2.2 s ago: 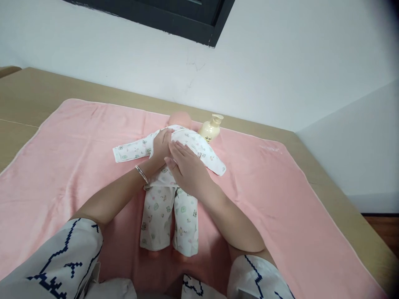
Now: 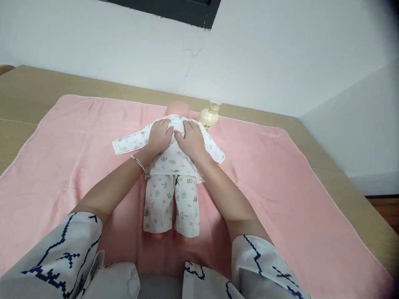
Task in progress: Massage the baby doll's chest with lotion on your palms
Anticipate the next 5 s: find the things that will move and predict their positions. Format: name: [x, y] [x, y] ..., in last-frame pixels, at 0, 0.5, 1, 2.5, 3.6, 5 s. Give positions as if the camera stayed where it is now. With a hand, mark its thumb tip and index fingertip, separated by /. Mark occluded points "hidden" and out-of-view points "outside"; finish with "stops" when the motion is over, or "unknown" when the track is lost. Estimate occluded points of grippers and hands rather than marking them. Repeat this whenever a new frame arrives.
right hand: [177, 131]/[182, 122] [177, 132]/[182, 124] [178, 132]/[181, 120] [176, 133]/[179, 120] [177, 131]/[184, 123] [178, 133]/[177, 129]

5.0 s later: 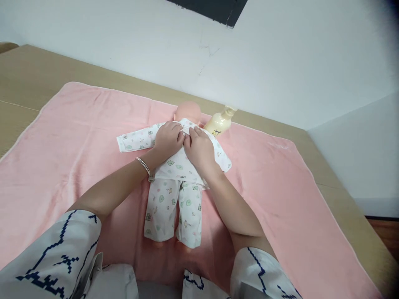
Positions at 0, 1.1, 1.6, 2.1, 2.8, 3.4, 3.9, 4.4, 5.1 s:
left hand: [180, 132]/[183, 130] [180, 132]/[186, 124] [179, 133]/[181, 125] [180, 129]/[182, 122] [180, 128]/[183, 123] [180, 128]/[183, 122] [182, 126]/[182, 121] [210, 92]/[218, 95] [190, 104]/[208, 111]
right hand: [188, 135]/[186, 130] [188, 135]/[188, 124] [187, 135]/[190, 126] [190, 133]/[190, 119] [188, 134]/[188, 120] [186, 134]/[186, 122] [204, 127]/[205, 114] [219, 112]/[220, 98] [225, 112]/[233, 93]

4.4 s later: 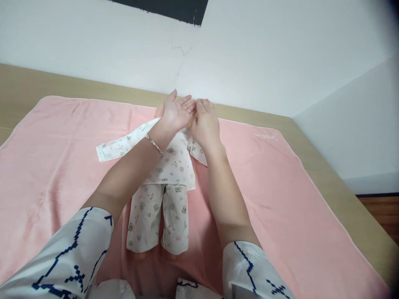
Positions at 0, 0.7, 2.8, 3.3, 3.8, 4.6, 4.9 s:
left hand: [184, 94]/[193, 95] [159, 108]/[181, 112] [192, 229]/[178, 160] [155, 117]/[162, 92] [152, 126]/[158, 127] [154, 126]/[160, 130] [155, 125]/[161, 129]
right hand: [193, 112]/[193, 98] [196, 111]/[202, 92] [213, 259]/[212, 169] [182, 163]/[147, 134] [164, 138]/[159, 128] [164, 138]/[166, 128] [166, 133]/[165, 123]

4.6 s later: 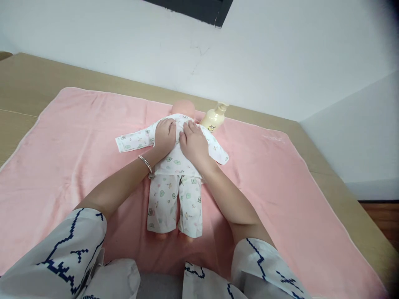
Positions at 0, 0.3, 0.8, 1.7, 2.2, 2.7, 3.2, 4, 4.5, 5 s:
left hand: [175, 119]/[177, 124] [176, 119]/[178, 123] [174, 125]/[180, 123] [179, 127]/[180, 127] stops
right hand: [182, 132]/[183, 122] [184, 127]/[182, 118] [189, 127]/[186, 121] [188, 129]/[184, 125] [186, 132]/[186, 120] [185, 131]/[192, 120] [186, 132]/[189, 125] [186, 132]/[186, 123] [186, 131]/[184, 122] [187, 131]/[188, 122]

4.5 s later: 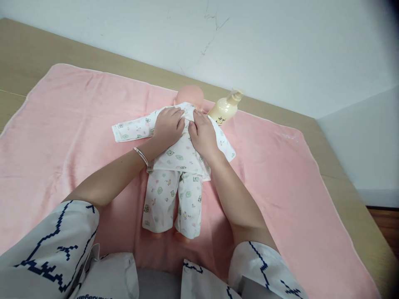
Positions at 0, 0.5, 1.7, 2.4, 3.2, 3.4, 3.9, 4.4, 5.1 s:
left hand: [183, 118]/[185, 113] [181, 118]/[184, 112] [182, 119]/[183, 117] [181, 119]/[184, 116] [180, 119]/[183, 111] [185, 117]/[188, 113] [204, 73]/[223, 78] [223, 62]/[235, 73] [148, 80]/[171, 85]
right hand: [191, 123]/[189, 112] [192, 122]/[194, 112] [193, 122]/[190, 124] [192, 122]/[191, 123] [191, 122]/[194, 113] [194, 121]/[192, 116] [232, 99]/[244, 70] [228, 99]/[232, 81] [216, 111]/[224, 86]

